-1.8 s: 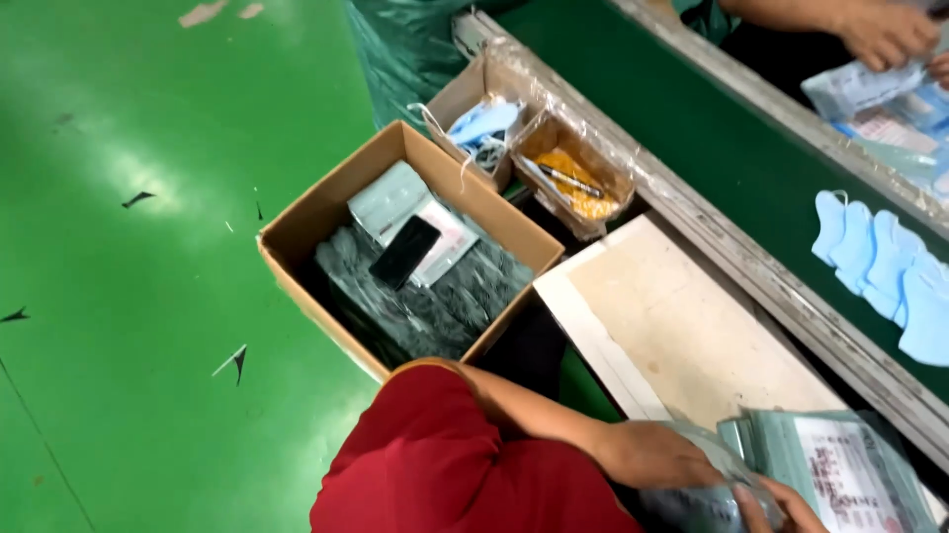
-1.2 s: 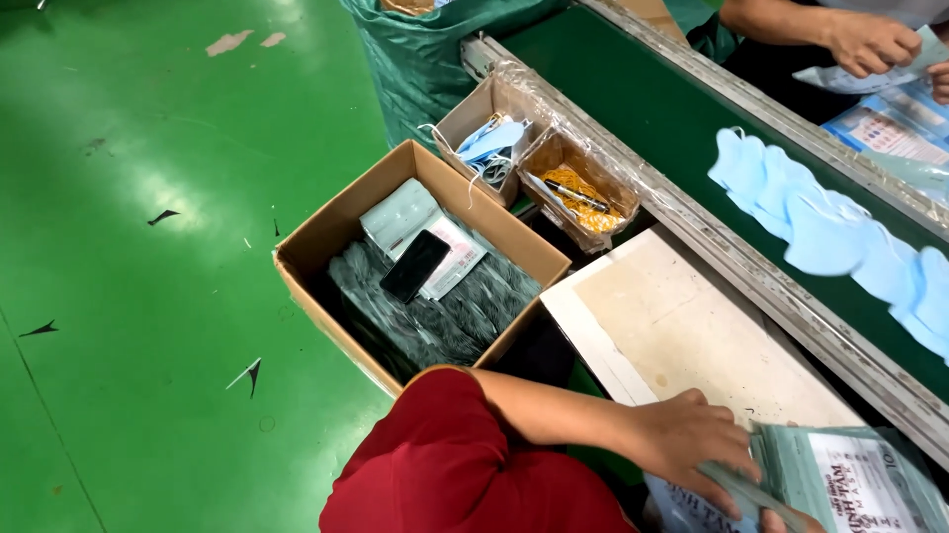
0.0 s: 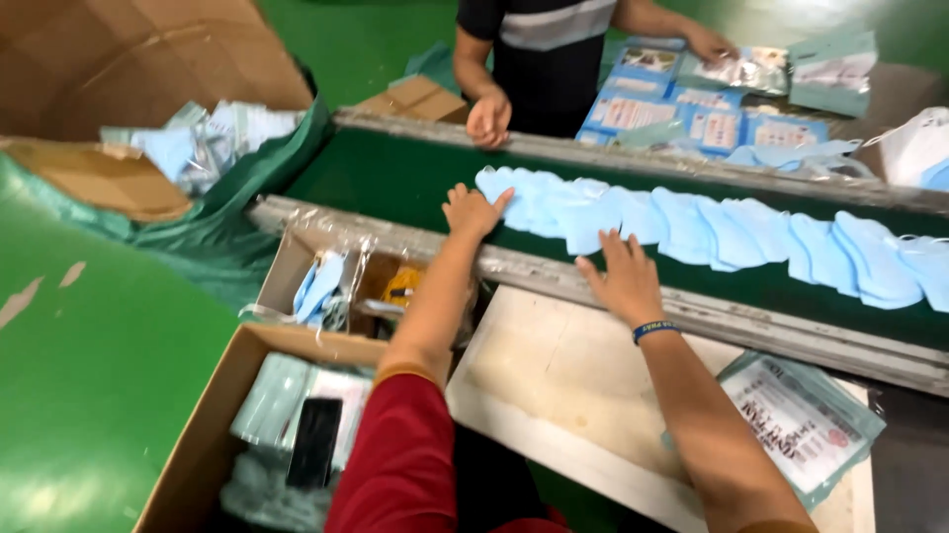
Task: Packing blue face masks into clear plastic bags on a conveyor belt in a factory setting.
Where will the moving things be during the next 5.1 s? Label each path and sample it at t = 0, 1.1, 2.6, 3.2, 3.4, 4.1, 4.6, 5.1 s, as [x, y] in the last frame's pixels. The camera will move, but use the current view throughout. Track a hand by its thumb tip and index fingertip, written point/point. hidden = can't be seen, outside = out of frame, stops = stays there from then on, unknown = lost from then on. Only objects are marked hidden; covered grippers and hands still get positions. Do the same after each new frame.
stack of blue face masks: [552, 207] [563, 405] [588, 401] [581, 516] [602, 473] [712, 530] [717, 449] [697, 414]
clear printed plastic bag: [786, 425] [786, 425] [786, 425] [786, 425] [790, 439] [773, 419] [794, 439] [773, 449]
left hand: [518, 198]/[483, 198] [555, 430]/[551, 371] [573, 417]/[583, 389] [574, 492]/[587, 459] [583, 475]/[606, 444] [703, 524]/[697, 482] [691, 449]/[703, 428] [677, 422]/[678, 404]
right hand: [581, 261]/[602, 232] [581, 448]/[578, 391] [605, 443]/[615, 406] [640, 508]/[635, 482] [751, 479]/[753, 465] [759, 425]/[752, 404] [781, 451]/[769, 436] [677, 452]/[699, 409]

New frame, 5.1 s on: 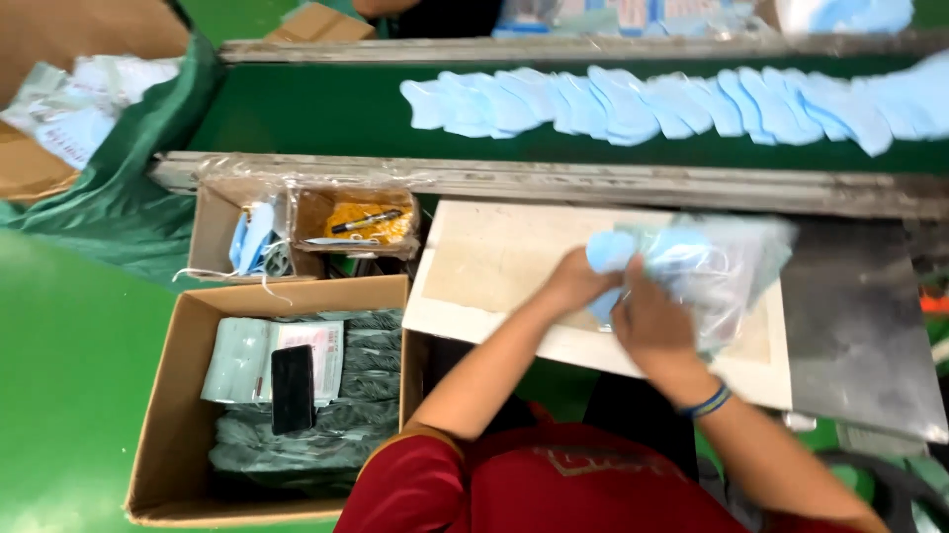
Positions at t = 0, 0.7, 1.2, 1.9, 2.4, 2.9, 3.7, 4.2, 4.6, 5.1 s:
stack of blue face masks: [641, 264] [608, 379] [618, 408] [653, 416] [552, 347] hidden hidden hidden hidden hidden
clear printed plastic bag: [709, 274] [606, 376] [620, 391] [650, 412] [552, 339] outside hidden hidden hidden hidden
stack of blue face masks: [482, 104] [482, 104] [482, 104] [482, 104] [482, 104] [482, 104] [499, 142] [524, 285] [538, 292] [509, 369]
left hand: [623, 274]/[623, 259] [605, 398]/[600, 392] [608, 378]/[608, 353] [605, 394]/[591, 386] [498, 290]/[499, 290] [360, 154]/[349, 149] [500, 161]/[474, 113] [518, 308]/[509, 253] [525, 304]/[524, 275] [529, 323]/[535, 293]
right hand: [625, 298]/[640, 253] [618, 393]/[608, 367] [631, 386]/[634, 373] [701, 374]/[696, 368] [637, 326]/[631, 320] [499, 125]/[514, 95] [534, 119]/[540, 102] [535, 308]/[531, 267] [555, 313]/[557, 291] [631, 325]/[629, 304]

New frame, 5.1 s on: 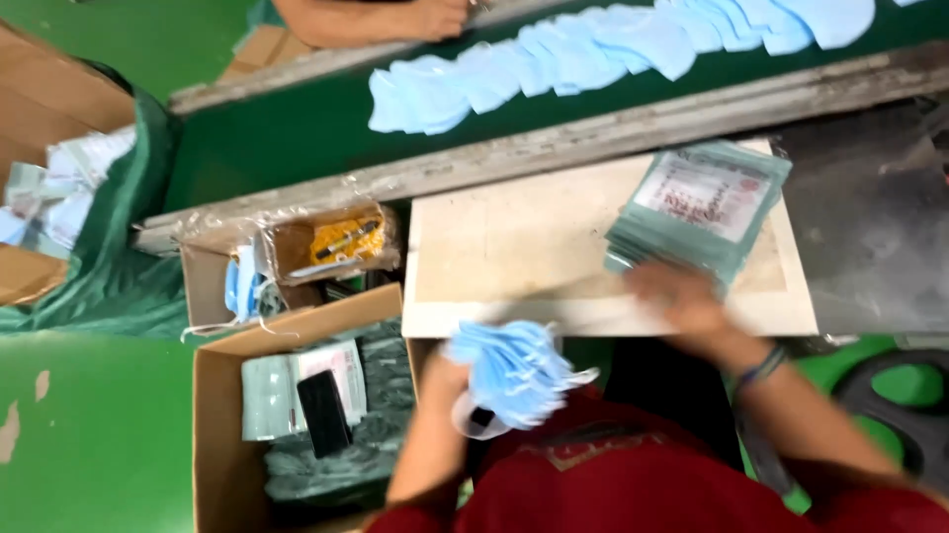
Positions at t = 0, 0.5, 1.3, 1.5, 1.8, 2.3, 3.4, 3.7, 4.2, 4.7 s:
stack of blue face masks: [515, 372] [656, 295] [616, 241] [605, 249] [613, 229] [628, 307] [634, 380] [633, 391] [634, 387] [294, 167]
clear printed plastic bag: [700, 200] [689, 181] [700, 199] [700, 213] [690, 230] [620, 326] [630, 371] [629, 384] [627, 382] [261, 181]
left hand: [525, 320]/[527, 286] [645, 299]/[645, 257] [602, 241]/[604, 225] [605, 242]/[598, 233] [599, 244]/[601, 231] [613, 329]/[634, 318] [615, 360]/[607, 351] [617, 359]/[608, 346] [615, 366]/[608, 352] [279, 245]/[283, 232]
right hand: [630, 298]/[623, 276] [669, 225]/[682, 222] [678, 212]/[657, 205] [637, 234]/[632, 209] [599, 260]/[602, 217] [601, 357]/[578, 327] [645, 344]/[637, 334] [646, 342]/[638, 328] [660, 341]/[653, 331] [788, 269]/[775, 273]

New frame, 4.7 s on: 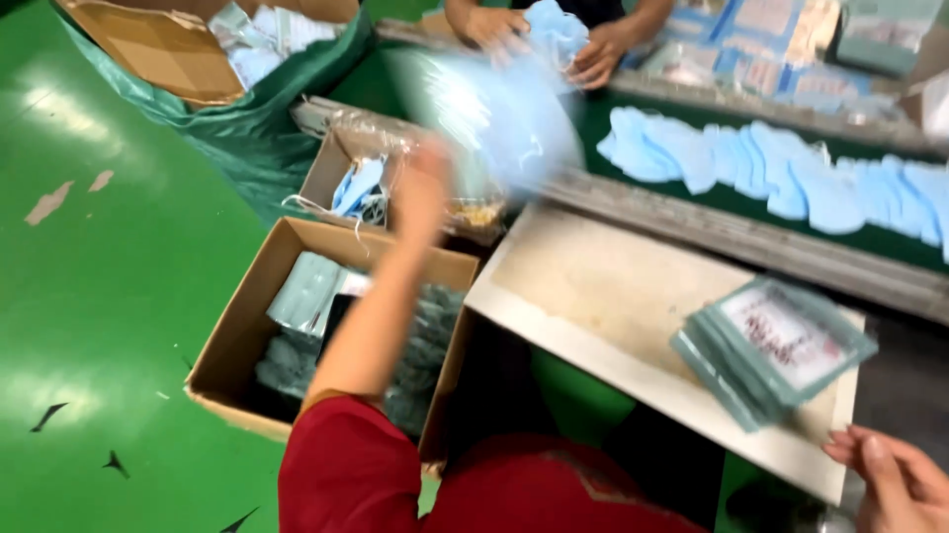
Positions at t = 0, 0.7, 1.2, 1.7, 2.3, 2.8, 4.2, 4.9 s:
stack of blue face masks: [660, 148] [660, 148] [748, 86] [773, 80] [679, 256] [690, 280] [855, 261] [804, 276]
left hand: [454, 172]/[458, 165] [572, 275]/[561, 248] [654, 144]/[618, 121] [695, 155]/[668, 96] [616, 314]/[621, 258] [610, 311]/[624, 277] [618, 293]/[618, 289] [622, 322]/[647, 276]
right hand: [870, 444]/[852, 442] [693, 272]/[695, 265] [700, 167]/[712, 160] [737, 140]/[737, 137] [625, 308]/[625, 283] [637, 314]/[647, 294] [655, 339]/[661, 317] [636, 336]/[636, 310]

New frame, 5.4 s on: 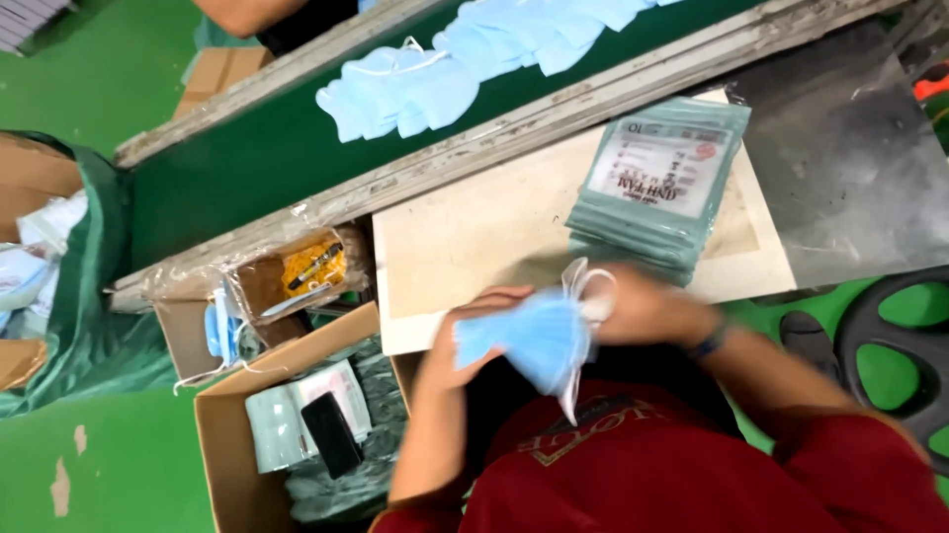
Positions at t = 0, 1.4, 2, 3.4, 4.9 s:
stack of blue face masks: [534, 338] [559, 242] [610, 361] hidden hidden
clear printed plastic bag: [658, 175] [618, 225] [589, 368] hidden hidden
stack of blue face masks: [397, 92] [397, 92] [397, 92] [397, 92] [527, 271]
left hand: [500, 338]/[516, 295] [544, 245]/[543, 237] [604, 350]/[608, 342] [59, 311]/[64, 284] [513, 336]/[471, 273]
right hand: [582, 318]/[571, 288] [557, 277]/[544, 231] [561, 355]/[543, 312] [532, 225]/[518, 210] [556, 294]/[540, 270]

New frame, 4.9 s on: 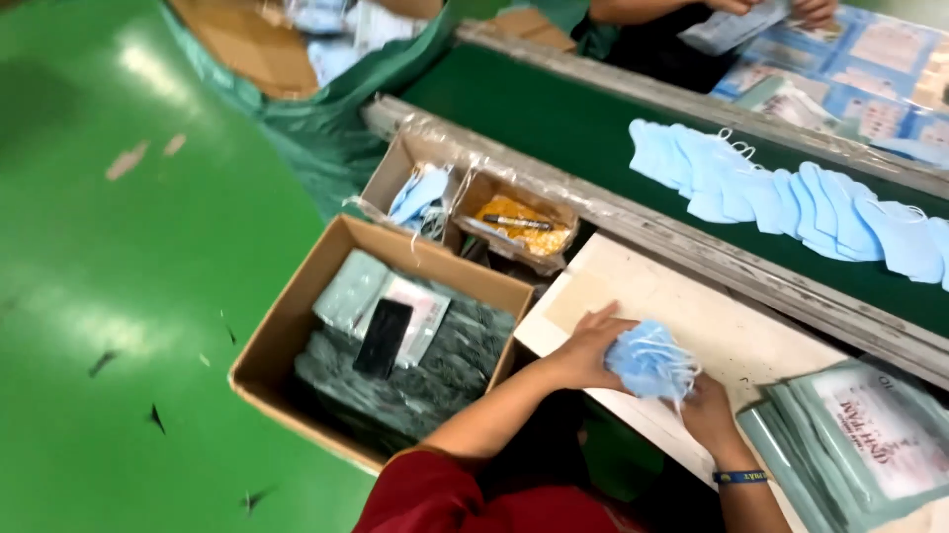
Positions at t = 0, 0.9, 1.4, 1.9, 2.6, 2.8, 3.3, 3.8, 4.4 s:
stack of blue face masks: [649, 360] [663, 380] [617, 424] [747, 499] [748, 499] [770, 473] [758, 362] [693, 473] [696, 481]
clear printed plastic bag: [875, 441] [875, 441] [875, 441] [888, 432] [893, 430] [883, 415] [849, 409] [682, 473] [708, 474]
left hand: [622, 394]/[637, 321] [651, 370]/[659, 350] [622, 411]/[639, 394] [766, 495]/[775, 466] [761, 501]/[782, 475] [769, 464]/[804, 433] [732, 368]/[731, 356] [699, 471]/[708, 487] [725, 455]/[729, 421]
right hand: [663, 399]/[667, 370] [677, 391]/[681, 374] [777, 468]/[775, 455] [835, 453]/[849, 461] [847, 444]/[851, 417] [862, 409]/[849, 398] [725, 383]/[754, 347] [690, 467]/[698, 430] [729, 456]/[729, 454]

